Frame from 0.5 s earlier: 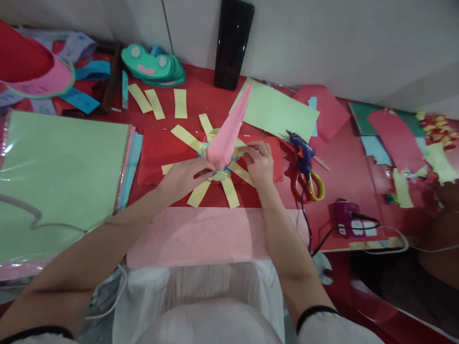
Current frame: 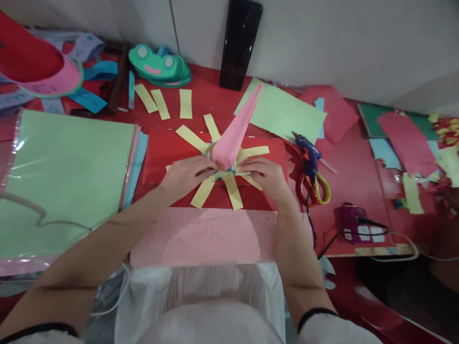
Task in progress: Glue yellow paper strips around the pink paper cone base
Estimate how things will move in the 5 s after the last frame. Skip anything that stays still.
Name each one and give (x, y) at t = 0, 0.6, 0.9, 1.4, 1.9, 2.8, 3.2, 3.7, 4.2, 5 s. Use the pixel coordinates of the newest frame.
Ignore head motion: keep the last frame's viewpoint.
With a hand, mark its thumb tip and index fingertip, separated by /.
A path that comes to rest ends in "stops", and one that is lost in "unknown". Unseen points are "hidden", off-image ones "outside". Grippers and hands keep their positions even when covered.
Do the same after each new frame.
right hand: (247, 169)/(237, 173) (235, 175)/(233, 179) (230, 176)/(234, 178) (230, 176)/(234, 178) (230, 176)/(229, 175) (230, 173)/(229, 176) stops

